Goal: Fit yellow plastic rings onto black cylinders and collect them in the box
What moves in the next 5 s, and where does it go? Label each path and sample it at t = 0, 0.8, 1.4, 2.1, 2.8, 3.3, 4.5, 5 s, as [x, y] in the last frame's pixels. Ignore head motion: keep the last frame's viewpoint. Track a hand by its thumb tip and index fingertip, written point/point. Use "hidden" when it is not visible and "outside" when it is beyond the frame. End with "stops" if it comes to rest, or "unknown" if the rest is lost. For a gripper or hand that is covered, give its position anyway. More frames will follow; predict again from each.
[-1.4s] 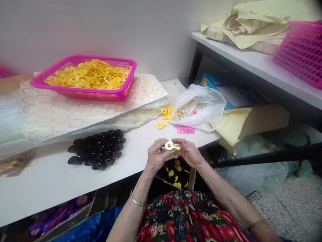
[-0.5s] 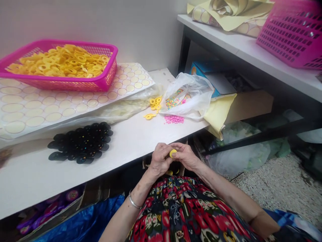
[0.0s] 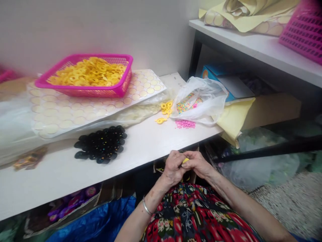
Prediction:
black cylinder with yellow ring: [185, 161] [176, 158] hidden hidden hidden hidden hidden hidden
yellow plastic ring: hidden hidden hidden hidden hidden hidden [162, 108] [167, 149]
left hand: [191, 165]/[189, 163] [134, 139]/[137, 134] [127, 132]/[122, 136] [165, 135]/[165, 132] [169, 139]/[166, 134] [166, 138]/[166, 138] [166, 136]/[160, 129] [167, 146]/[168, 148]
right hand: [183, 166]/[181, 159] [173, 158]/[175, 161] [184, 133]/[183, 137] [179, 127]/[179, 128] [178, 128]/[178, 131] [165, 133]/[164, 137] [161, 112]/[161, 113] [165, 156]/[164, 150]

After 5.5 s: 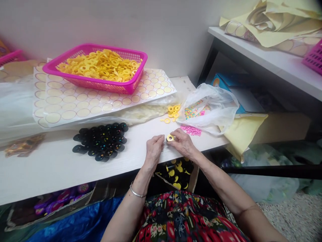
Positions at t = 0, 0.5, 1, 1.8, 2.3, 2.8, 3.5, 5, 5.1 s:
black cylinder: [170, 141] [170, 141] [170, 143] [169, 143] [168, 143] [177, 153] [193, 175] hidden hidden
yellow plastic ring: [170, 138] [170, 139] [170, 141] [170, 141] [169, 141] [179, 151] [194, 173] hidden hidden
black cylinder: hidden hidden hidden hidden hidden hidden hidden [106, 159] [115, 155]
left hand: [165, 136]/[166, 139] [168, 136]/[171, 136] [170, 136]/[171, 138] [169, 134]/[168, 141] [167, 134]/[168, 140] [183, 159]/[181, 148] [191, 176]/[196, 170] [117, 155]/[107, 156] [123, 157]/[114, 155]
right hand: [169, 142]/[169, 139] [168, 143]/[168, 140] [170, 134]/[168, 138] [170, 133]/[170, 139] [169, 133]/[170, 138] [191, 152]/[183, 144] [192, 182]/[187, 161] [188, 155]/[188, 159] [190, 145]/[188, 148]

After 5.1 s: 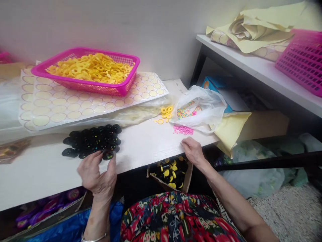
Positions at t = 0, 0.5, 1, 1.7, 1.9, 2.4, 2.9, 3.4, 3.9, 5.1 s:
black cylinder: [108, 155] [162, 142] [162, 141] [162, 142] [162, 141] [162, 142] [162, 142] [163, 142] [163, 142] [170, 163]
yellow plastic ring: [160, 121] [160, 121] [160, 121] [160, 121] [158, 120] [162, 149] [164, 141] [163, 140] [163, 141] [170, 159]
left hand: [116, 157]/[107, 155] [164, 145]/[162, 139] [166, 145]/[165, 139] [165, 144]/[165, 139] [166, 147]/[163, 137] [160, 149]/[162, 152] [159, 140]/[160, 145] [163, 137]/[164, 140] [163, 137]/[162, 142] [175, 167]/[173, 153]
right hand: [183, 144]/[181, 146] [178, 138]/[176, 139] [165, 139]/[164, 142] [163, 130]/[162, 133] [158, 124]/[159, 123] [165, 146]/[162, 148] [164, 145]/[163, 141] [162, 144]/[161, 141] [163, 135]/[162, 140] [175, 148]/[169, 156]

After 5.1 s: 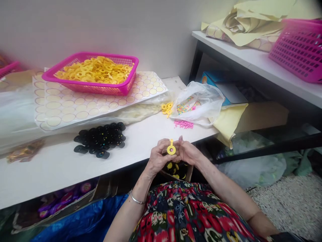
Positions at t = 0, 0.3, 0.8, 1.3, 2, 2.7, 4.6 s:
black cylinder: [171, 152] [176, 156] [182, 162] [179, 163] [175, 165] [177, 159] hidden
yellow plastic ring: [171, 149] [176, 154] [182, 159] [179, 161] [176, 163] [177, 157] hidden
black cylinder: [103, 155] [103, 155] [103, 155] [103, 155] [103, 155] [103, 155] [123, 152]
left hand: [176, 156]/[174, 145] [180, 162]/[180, 147] [187, 165]/[190, 160] [181, 169]/[184, 161] [182, 170]/[183, 167] [108, 156]/[92, 157] [130, 150]/[123, 149]
right hand: [176, 140]/[170, 148] [180, 143]/[171, 151] [183, 167]/[173, 158] [180, 171]/[171, 160] [176, 169]/[171, 161] [175, 161]/[171, 151] [183, 130]/[182, 132]

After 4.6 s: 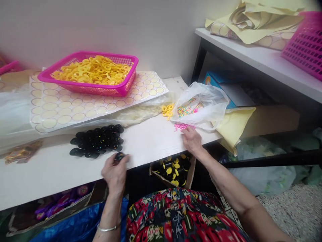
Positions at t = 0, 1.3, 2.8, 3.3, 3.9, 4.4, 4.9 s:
black cylinder: [119, 157] [159, 142] [160, 141] stops
yellow plastic ring: hidden hidden [168, 112] [164, 144] [164, 176] [159, 141] [160, 140]
left hand: [127, 155]/[120, 153] [162, 145]/[162, 140] [165, 146]/[158, 136] [160, 146]/[164, 146] [163, 174]/[165, 170] [151, 144]/[151, 144] [158, 138]/[160, 142]
right hand: [184, 135]/[182, 137] [161, 139]/[159, 143] [170, 117]/[167, 115] [169, 144]/[168, 145] [165, 180]/[161, 174] [158, 145]/[158, 140] [157, 144]/[158, 141]

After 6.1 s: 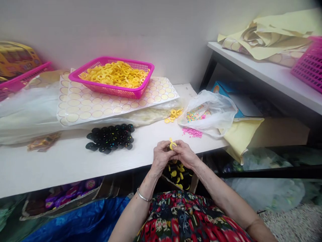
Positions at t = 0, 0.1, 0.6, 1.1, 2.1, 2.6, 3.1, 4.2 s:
black cylinder: [173, 148] [173, 149] [174, 153] [181, 163] [174, 165] [172, 165] hidden hidden
yellow plastic ring: [173, 145] [173, 147] [174, 151] [181, 161] [182, 169] [172, 162] hidden hidden
black cylinder: hidden hidden hidden hidden hidden hidden [136, 144] [170, 142]
left hand: [176, 150]/[172, 144] [176, 152]/[173, 146] [180, 155]/[178, 146] [187, 169]/[189, 161] [187, 179]/[188, 177] [132, 144]/[125, 147] [142, 145]/[138, 148] [172, 146]/[170, 143]
right hand: [173, 145]/[174, 144] [173, 150]/[174, 145] [174, 153]/[173, 150] [184, 165]/[173, 156] [177, 177]/[174, 170] [167, 166]/[170, 161] [184, 154]/[183, 159] [183, 139]/[182, 141]

